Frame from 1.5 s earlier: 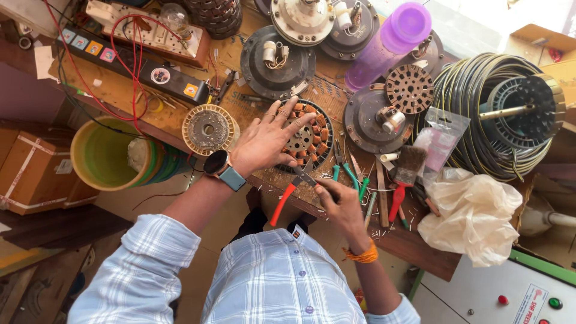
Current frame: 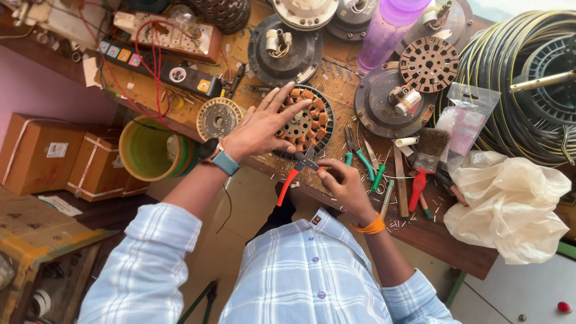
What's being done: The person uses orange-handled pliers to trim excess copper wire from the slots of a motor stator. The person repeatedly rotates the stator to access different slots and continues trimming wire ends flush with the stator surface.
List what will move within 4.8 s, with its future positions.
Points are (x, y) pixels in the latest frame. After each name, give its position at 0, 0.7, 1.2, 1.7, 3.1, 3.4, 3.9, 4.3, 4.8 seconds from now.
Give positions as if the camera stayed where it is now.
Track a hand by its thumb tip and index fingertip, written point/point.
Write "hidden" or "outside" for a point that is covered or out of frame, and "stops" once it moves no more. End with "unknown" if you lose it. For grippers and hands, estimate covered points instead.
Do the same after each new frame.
orange-handled pliers: (302, 170) (313, 169) (311, 176) (308, 176) (427, 195) stops
teal-handled cutters: (355, 152) (355, 152) (355, 152) (355, 152) (355, 152) (355, 152) (355, 152) (358, 150) (363, 169)
left hand: (290, 155)/(310, 101) (291, 206)/(296, 202) (281, 182)/(271, 175) (301, 141)/(256, 114) (321, 145)/(322, 91) (315, 152)/(321, 95) (268, 124)/(258, 99) (270, 133)/(273, 122) (273, 121)/(272, 106)
right hand: (321, 174)/(318, 164) (329, 181)/(324, 162) (317, 178)/(292, 187) (305, 187)/(297, 190) outside (327, 260)/(327, 247) (344, 174)/(357, 153) (364, 156)/(376, 134) (343, 166)/(354, 155)

